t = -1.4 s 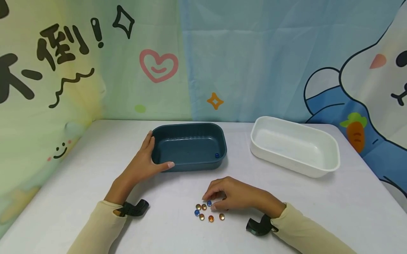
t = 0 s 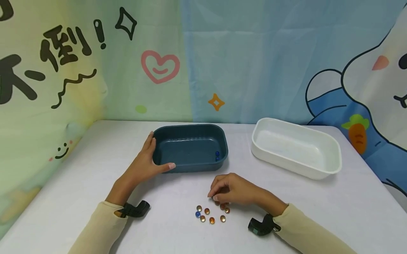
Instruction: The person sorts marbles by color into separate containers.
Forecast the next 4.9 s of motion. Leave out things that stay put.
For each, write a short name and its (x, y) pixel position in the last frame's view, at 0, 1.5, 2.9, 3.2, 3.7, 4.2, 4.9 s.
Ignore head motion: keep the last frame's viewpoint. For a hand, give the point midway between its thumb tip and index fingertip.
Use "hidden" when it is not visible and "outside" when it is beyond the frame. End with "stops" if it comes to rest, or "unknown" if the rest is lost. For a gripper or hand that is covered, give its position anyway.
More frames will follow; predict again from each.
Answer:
right hand: (217, 196) (211, 160) (207, 133) (207, 131) stops

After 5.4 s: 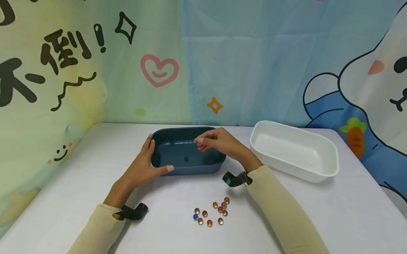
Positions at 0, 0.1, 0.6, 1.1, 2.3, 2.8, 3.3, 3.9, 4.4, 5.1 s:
right hand: (202, 141) (200, 145) (190, 172) (191, 186) (197, 211) (196, 211) (197, 208) (198, 198) (198, 196) (205, 162)

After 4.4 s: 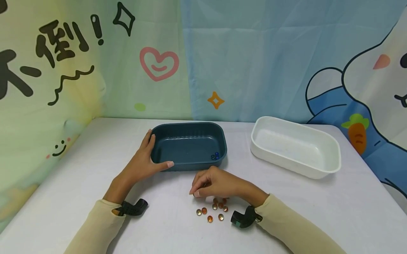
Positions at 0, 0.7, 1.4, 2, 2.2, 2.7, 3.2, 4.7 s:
right hand: (198, 192) (206, 158) (209, 131) (211, 125) (210, 124) (209, 124) (209, 125) (222, 136)

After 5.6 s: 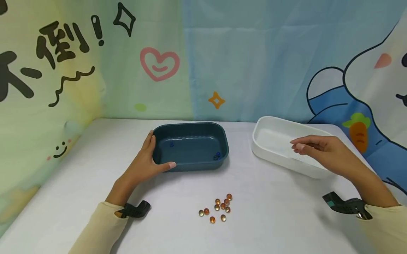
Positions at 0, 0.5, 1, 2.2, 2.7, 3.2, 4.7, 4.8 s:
dark teal plastic tub: (191, 146) (191, 146) (191, 146) (189, 142) (185, 139) stops
white plastic tub: (294, 147) (294, 147) (296, 147) (289, 151) (283, 154) (279, 155) stops
right hand: (298, 146) (334, 139) (327, 151) (318, 153) (313, 155) (309, 155) stops

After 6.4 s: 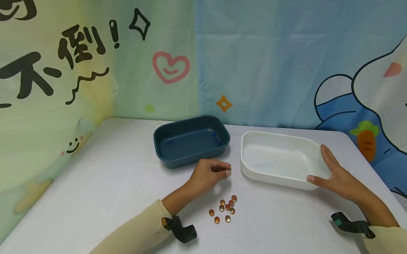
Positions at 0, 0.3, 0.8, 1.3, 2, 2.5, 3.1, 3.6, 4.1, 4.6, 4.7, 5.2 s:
left hand: (235, 170) (238, 159) (248, 146) (253, 139) (251, 139) (245, 150) (240, 169) (229, 183) (218, 196) (218, 204) stops

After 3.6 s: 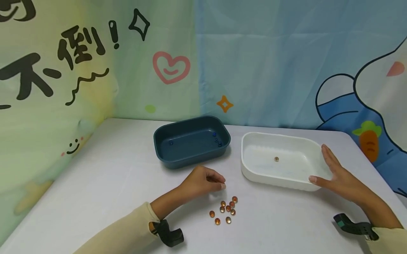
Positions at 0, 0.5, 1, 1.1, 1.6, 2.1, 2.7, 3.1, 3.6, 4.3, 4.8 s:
amber glass marble: (212, 214) (212, 214) (212, 214) (212, 214) (211, 208) (215, 198) (220, 182) (224, 169) (233, 158) (244, 147) (247, 144)
left hand: (229, 184) (218, 197) (218, 205) (219, 205) (218, 204) (223, 195) (226, 178) (230, 168) (237, 156) (249, 145) (251, 143)

